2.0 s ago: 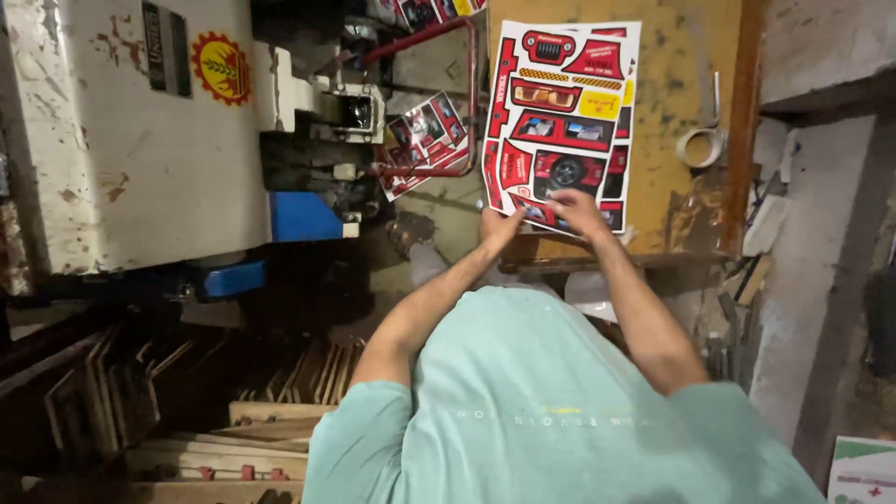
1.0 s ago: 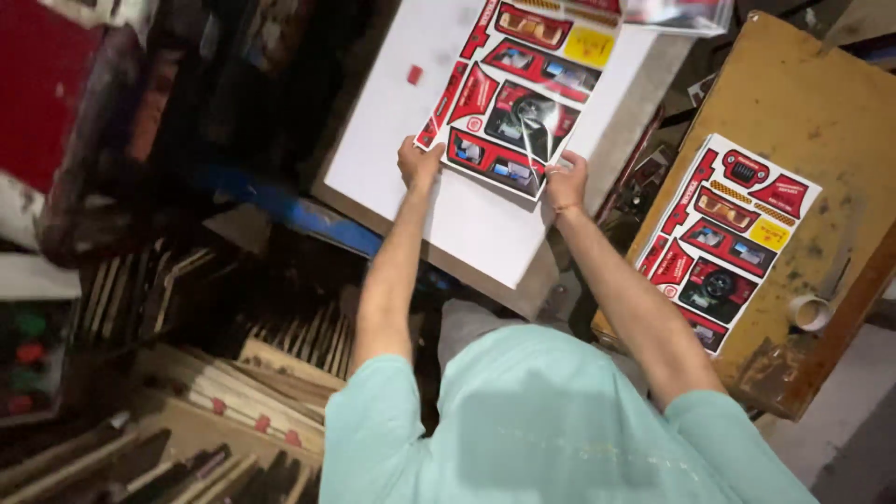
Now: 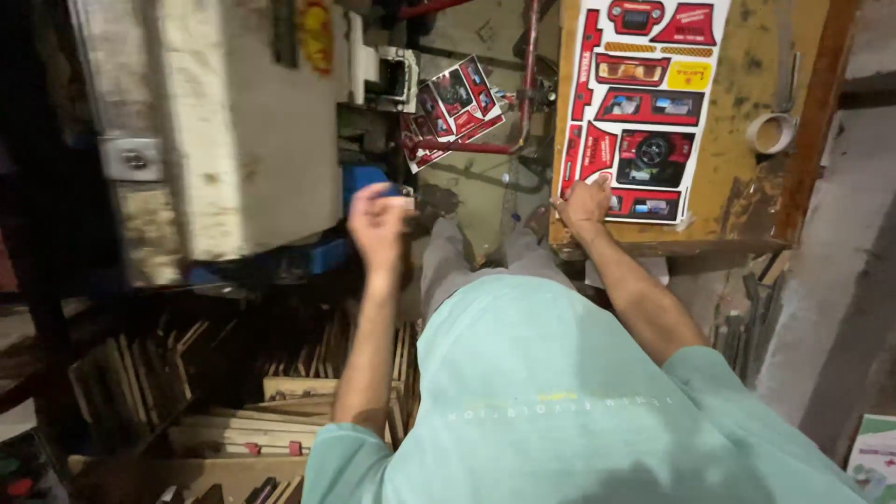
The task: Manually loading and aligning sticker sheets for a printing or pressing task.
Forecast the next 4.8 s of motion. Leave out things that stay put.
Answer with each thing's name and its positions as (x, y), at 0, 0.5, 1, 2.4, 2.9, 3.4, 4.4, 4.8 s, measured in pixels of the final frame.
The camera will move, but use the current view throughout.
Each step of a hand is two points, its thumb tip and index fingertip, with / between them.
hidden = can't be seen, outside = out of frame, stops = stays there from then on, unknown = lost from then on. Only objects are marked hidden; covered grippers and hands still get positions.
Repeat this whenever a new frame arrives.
red car sticker sheet: (641, 106) (615, 110) (543, 90) hidden hidden hidden hidden hidden
red car sticker sheet: hidden hidden (647, 112) (647, 112) (642, 109) (612, 102) (324, 27) (204, 58)
left hand: (400, 200)/(387, 186) (588, 198)/(579, 188) (491, 173)/(480, 145) (341, 206)/(325, 195) (605, 230)/(595, 218) (577, 175)/(568, 142) (286, 144)/(279, 145) (276, 208)/(266, 201)
right hand: (551, 199)/(574, 195) (604, 191)/(604, 184) (594, 184)/(582, 144) (555, 195)/(581, 192) (599, 187)/(596, 182) (628, 182)/(614, 152) (407, 91)/(401, 81) (565, 178)/(590, 183)

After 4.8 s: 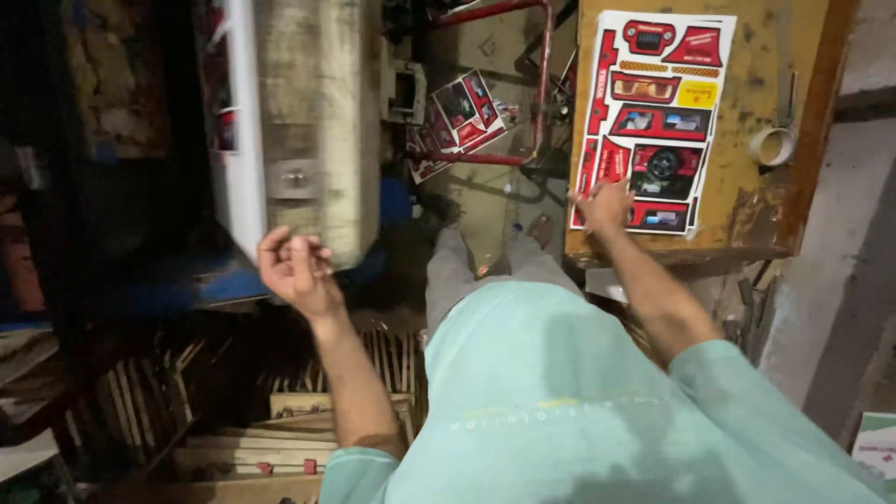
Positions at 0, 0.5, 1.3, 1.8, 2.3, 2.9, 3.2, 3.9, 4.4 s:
red car sticker sheet: (654, 122) (647, 114) (485, 71) (323, 55) (255, 67) (255, 67) (255, 67) (255, 67) hidden
red car sticker sheet: hidden hidden (628, 133) (628, 133) (628, 133) (656, 111) (640, 120) (401, 73) (352, 40)
left hand: (305, 232)/(293, 225) (592, 231)/(587, 212) (417, 184)/(404, 164) (296, 146)/(286, 152) (272, 172)/(256, 168) (579, 222)/(576, 205) (616, 193)/(597, 182) (362, 184)/(356, 177) (313, 136)/(305, 140)
right hand: (569, 195)/(593, 199) (590, 194)/(599, 194) (556, 175)/(542, 142) (417, 137)/(416, 114) (534, 130)/(538, 133) (592, 195)/(598, 198) (645, 197)/(651, 187) (508, 154)/(496, 122) (436, 120)/(433, 103)

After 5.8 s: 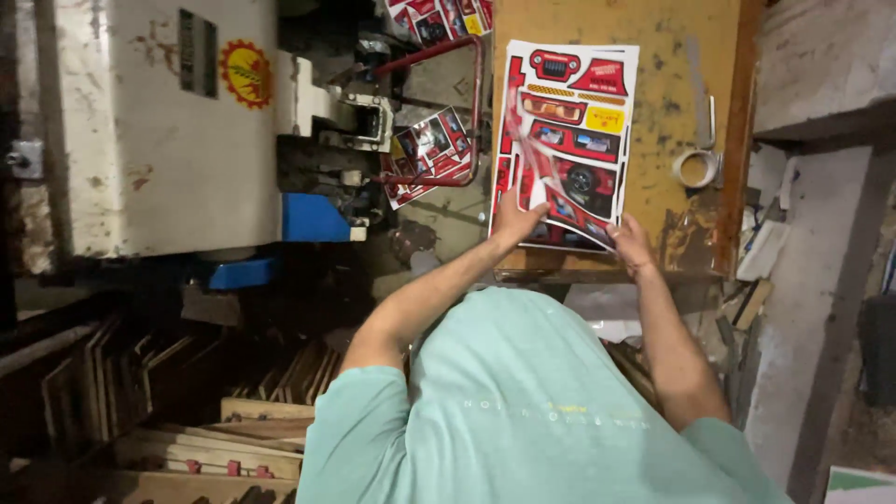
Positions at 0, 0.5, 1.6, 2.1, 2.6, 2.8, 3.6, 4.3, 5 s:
red car sticker sheet: (567, 147) (350, 62) (150, 36) hidden hidden hidden hidden hidden hidden
red car sticker sheet: hidden (569, 142) (569, 142) (603, 129) (563, 124) (474, 88) (310, 45) hidden hidden
left hand: (548, 205)/(537, 187) (300, 167)/(289, 150) (207, 199)/(196, 190) (543, 246)/(541, 227) (554, 193)/(545, 172) (432, 175)/(424, 155) (285, 135)/(276, 138) (379, 187)/(375, 177) (580, 203)/(570, 175)
right hand: (606, 227)/(610, 213) (442, 155)/(440, 125) (502, 208)/(528, 207) (535, 204)/(545, 204) (602, 218)/(594, 196) (531, 184)/(518, 154) (392, 122)/(389, 106) (522, 214)/(534, 220) (627, 224)/(622, 214)

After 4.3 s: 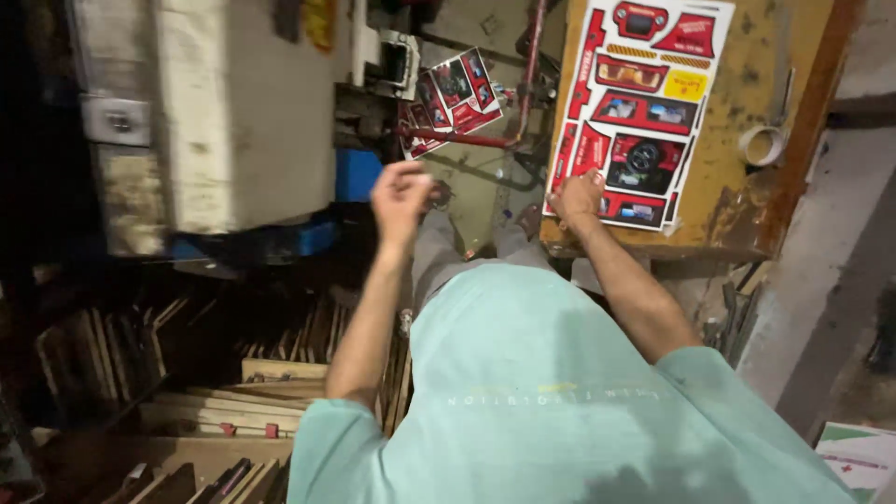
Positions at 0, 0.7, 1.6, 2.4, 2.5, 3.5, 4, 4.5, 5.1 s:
red car sticker sheet: (640, 112) (619, 120) (356, 12) hidden hidden hidden hidden hidden hidden
red car sticker sheet: hidden hidden (651, 117) (651, 117) (646, 116) (566, 98) (260, 16) (171, 25) (171, 25)
red car sticker sheet: hidden hidden hidden hidden hidden (629, 127) (629, 127) (629, 127) (644, 111)
left hand: (426, 178)/(420, 166) (625, 192)/(615, 162) (293, 109)/(284, 110) (332, 175)/(322, 163) (424, 179)/(415, 168) (520, 163)/(511, 139) (295, 119)/(289, 121) (288, 125)/(275, 126) (515, 192)/(510, 175)
right hand: (546, 194)/(558, 200) (650, 205)/(644, 193) (421, 102)/(423, 81) (553, 198)/(580, 194) (555, 195)/(578, 193) (613, 169)/(595, 139) (414, 90)/(421, 68) (501, 88)/(500, 79) (569, 179)/(576, 180)

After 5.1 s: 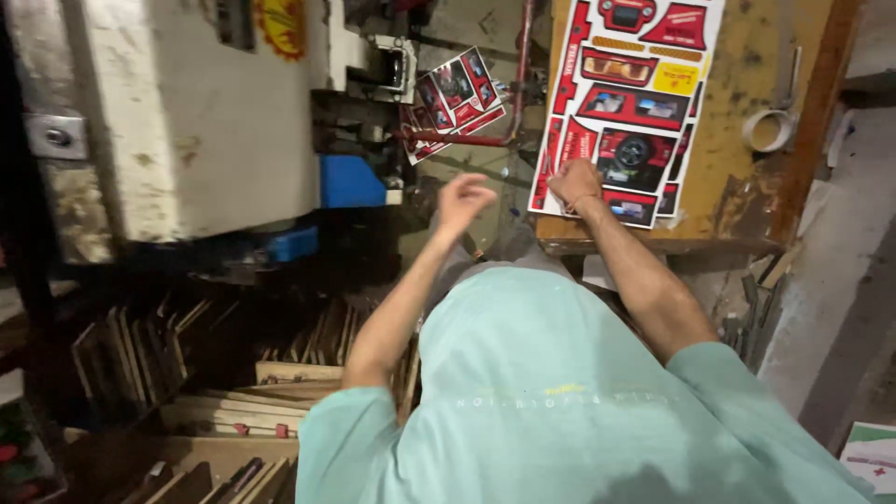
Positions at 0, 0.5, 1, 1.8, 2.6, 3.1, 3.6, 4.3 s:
red car sticker sheet: (627, 106) (599, 113) (420, 40) (328, 12) hidden hidden (192, 54) hidden
red car sticker sheet: hidden hidden (592, 125) (592, 125) (643, 107) (612, 108) (386, 56) (299, 20)
left hand: (489, 196)/(485, 178) (598, 163)/(584, 152) (367, 160)/(360, 147) (285, 126)/(280, 126) (517, 198)/(510, 187) (576, 170)/(564, 156) (353, 147)/(341, 134) (273, 127)/(267, 130)
right hand: (552, 179)/(561, 180) (638, 179)/(649, 167) (512, 143)/(504, 102) (414, 81)/(410, 65) (536, 186)/(573, 171) (606, 177)/(619, 166) (478, 145)/(468, 112) (376, 85)/(372, 67)

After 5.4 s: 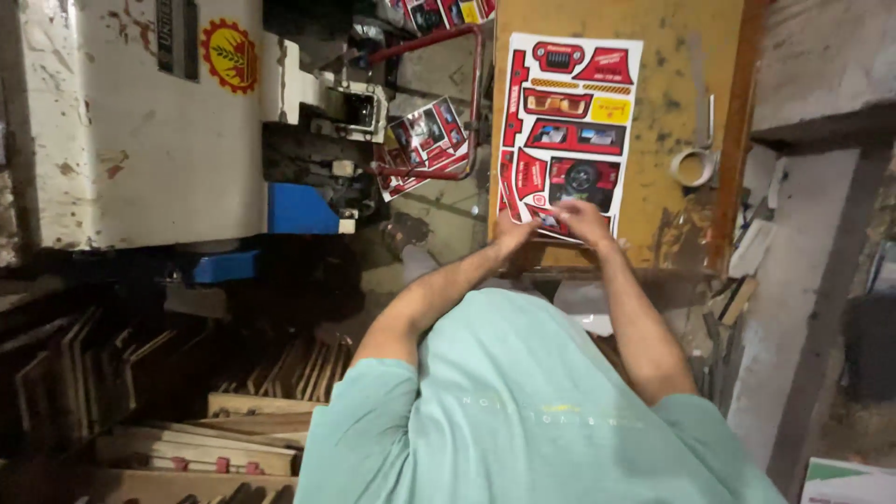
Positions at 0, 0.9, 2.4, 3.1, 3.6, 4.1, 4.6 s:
red car sticker sheet: (571, 137) (234, 56) hidden (129, 77) hidden hidden hidden
red car sticker sheet: hidden (510, 136) (585, 133) (335, 59) (263, 52) (186, 38) hidden
red car sticker sheet: hidden hidden hidden (556, 134) (556, 134) (556, 134) (580, 127)
left hand: (542, 225)/(534, 211) (252, 150)/(246, 148) (558, 243)/(555, 225) (315, 163)/(308, 149) (250, 142)/(240, 146) (212, 164)/(196, 155) (459, 213)/(455, 197)
right hand: (553, 212)/(555, 206) (351, 135)/(358, 113) (539, 210)/(543, 211) (440, 161)/(435, 131) (361, 133)/(361, 114) (488, 158)/(504, 156) (518, 209)/(529, 213)

